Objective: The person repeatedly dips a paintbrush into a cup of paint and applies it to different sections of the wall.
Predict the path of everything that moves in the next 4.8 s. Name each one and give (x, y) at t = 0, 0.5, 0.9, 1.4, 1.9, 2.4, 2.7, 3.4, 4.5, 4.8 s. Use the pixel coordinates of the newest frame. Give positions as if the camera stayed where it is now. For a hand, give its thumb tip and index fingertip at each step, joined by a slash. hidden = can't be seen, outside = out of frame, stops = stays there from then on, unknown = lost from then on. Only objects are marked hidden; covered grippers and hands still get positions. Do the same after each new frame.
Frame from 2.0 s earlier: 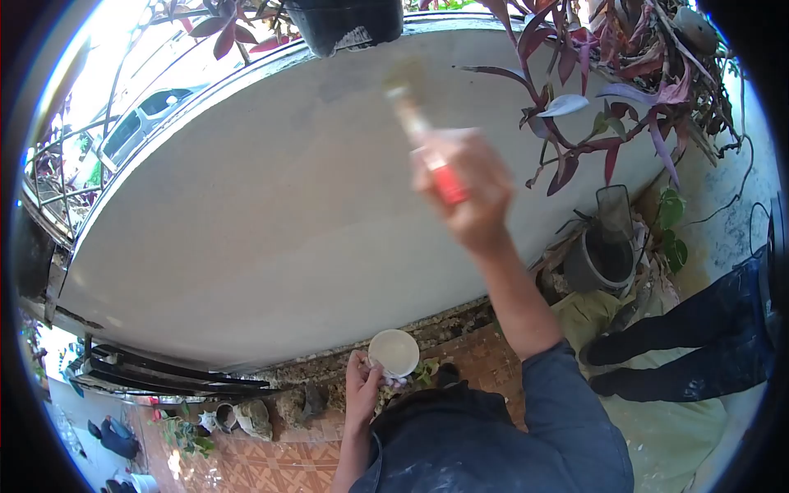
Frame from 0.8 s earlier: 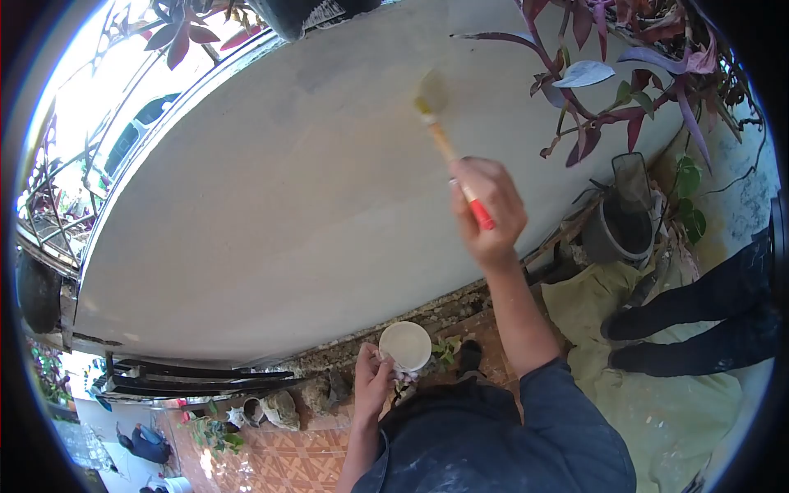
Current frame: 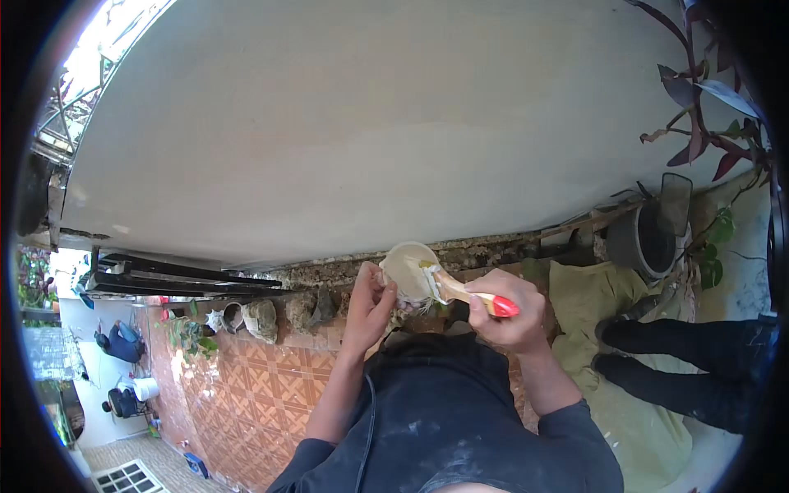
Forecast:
wooden paintbrush with red tip: (456, 290) (487, 270) (543, 229) (684, 77) (606, 92) (551, 157) (566, 172) (546, 180) (500, 169) (581, 150)
small white paint cup: (409, 272) (441, 276) (457, 256) (472, 267) (461, 274) (461, 275) (463, 278) (434, 297) (371, 313) (391, 300)
left hand: (394, 281)/(388, 279) (424, 284)/(419, 283) (439, 266)/(434, 264) (455, 277)/(449, 274) (444, 284)/(439, 279) (445, 284)/(437, 281) (444, 286)/(438, 284) (416, 305)/(408, 301) (353, 319)/(347, 315) (372, 306)/(366, 303)
right hand: (473, 295)/(477, 284) (500, 268)/(502, 261) (592, 238)/(580, 229) (700, 143)/(719, 135) (606, 143)/(624, 129) (549, 189)/(560, 177) (586, 201)/(585, 190) (548, 209)/(556, 199) (496, 195)/(503, 184) (588, 194)/(593, 179)

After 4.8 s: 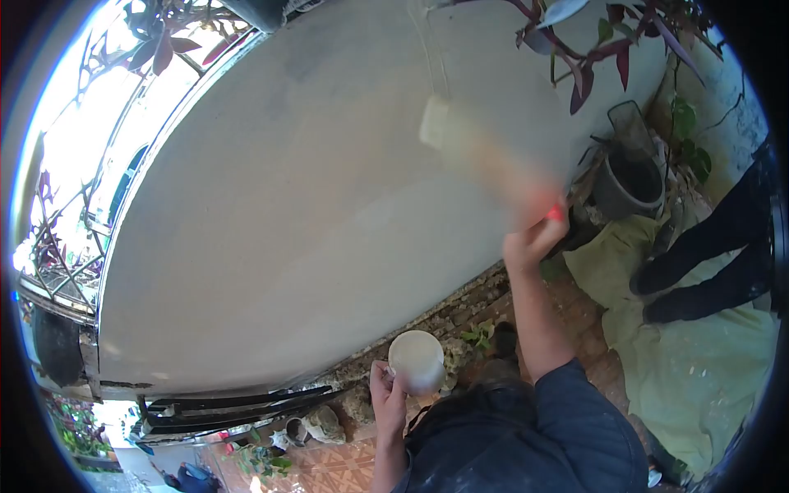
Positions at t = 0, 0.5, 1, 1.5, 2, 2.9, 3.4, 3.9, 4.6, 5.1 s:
wooden paintbrush with red tip: (487, 158) (443, 156) (482, 53) (398, 70) (412, 73) (411, 107) (335, 124) (382, 96) (408, 166) (373, 204)
small white paint cup: (415, 359) (438, 337) (441, 328) (430, 335) (431, 338) (429, 337) (423, 345) (400, 359) (388, 371) (410, 370)
left hand: (401, 371)/(395, 370) (423, 347)/(416, 348) (426, 342)/(420, 342) (416, 348)/(410, 349) (418, 352)/(411, 351) (418, 351)/(412, 349) (410, 358)/(402, 356) (388, 371)/(380, 369) (376, 382)/(370, 381) (395, 383)/(389, 380)
right hand: (512, 189)/(510, 174) (464, 174)/(464, 159) (522, 70)/(519, 54) (443, 92)/(440, 71) (445, 104)/(445, 82) (428, 139)/(429, 121) (352, 159)/(340, 139) (440, 89)/(425, 82) (430, 205)/(432, 189) (396, 235)/(393, 223)

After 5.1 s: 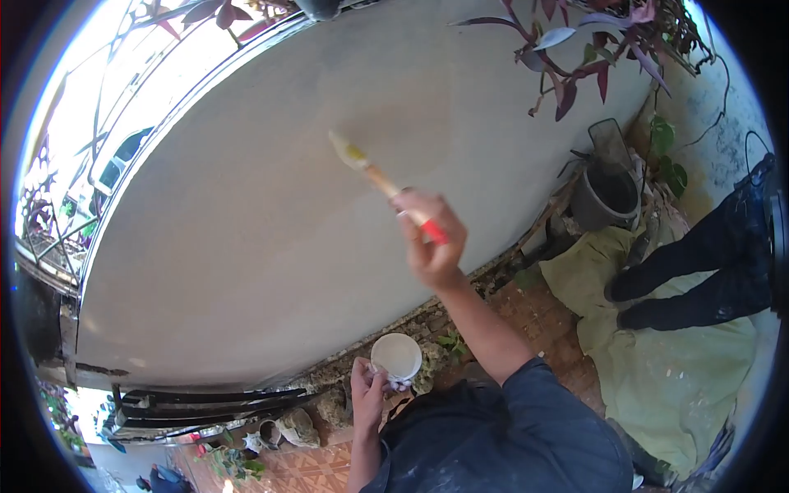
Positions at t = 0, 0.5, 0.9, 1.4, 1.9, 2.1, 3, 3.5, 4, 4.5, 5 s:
wooden paintbrush with red tip: (382, 182) (417, 194) (387, 224) (402, 214) (404, 239) (465, 264) (477, 338) (470, 382) (394, 469) outside outside
small white paint cup: (396, 357) (404, 358) (406, 362) (393, 370) (355, 394) (337, 403) (372, 429) (405, 471) outside outside outside
left hand: (382, 370)/(375, 367) (390, 368)/(384, 366) (391, 371)/(386, 369) (380, 380)/(375, 380) (344, 403)/(339, 404) (329, 411)/(324, 412) (366, 435)/(361, 439) (399, 476)/(395, 479) outside outside outside
right hand: (400, 212)/(399, 199) (435, 219)/(433, 208) (406, 240)/(406, 228) (406, 238)/(404, 226) (419, 256)/(416, 244) (490, 268)/(486, 263) (503, 337)/(491, 330) (484, 353)/(487, 370) (398, 455)/(403, 464) outside outside

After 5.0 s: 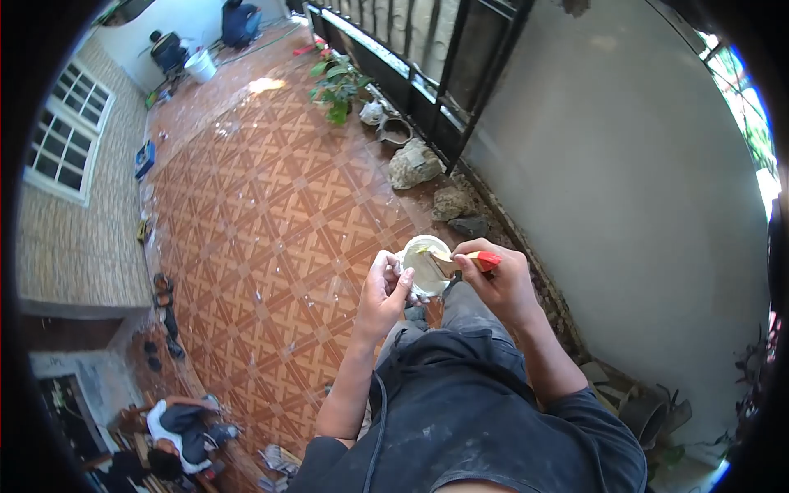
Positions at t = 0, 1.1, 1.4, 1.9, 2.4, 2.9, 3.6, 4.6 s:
wooden paintbrush with red tip: (451, 260) (484, 202) (500, 141) (538, 116) (535, 131) (548, 60) (535, 29) (535, 34)
small white paint cup: (427, 265) (449, 207) (482, 162) (501, 104) (509, 95) (486, 61) (452, 46) (464, 54)
left hand: (412, 270)/(404, 271) (438, 211)/(429, 212) (472, 161)/(463, 163) (492, 101)/(486, 101) (500, 90)/(493, 90) (478, 54)/(473, 53) (445, 40)/(441, 39) (457, 46)/(453, 44)
right hand: (459, 259)/(460, 254) (502, 204)/(502, 201) (502, 139)/(508, 140) (558, 120)/(553, 120) (545, 141)/(540, 138) (547, 65)/(551, 65) (532, 33)/(535, 34) (532, 38)/(536, 38)

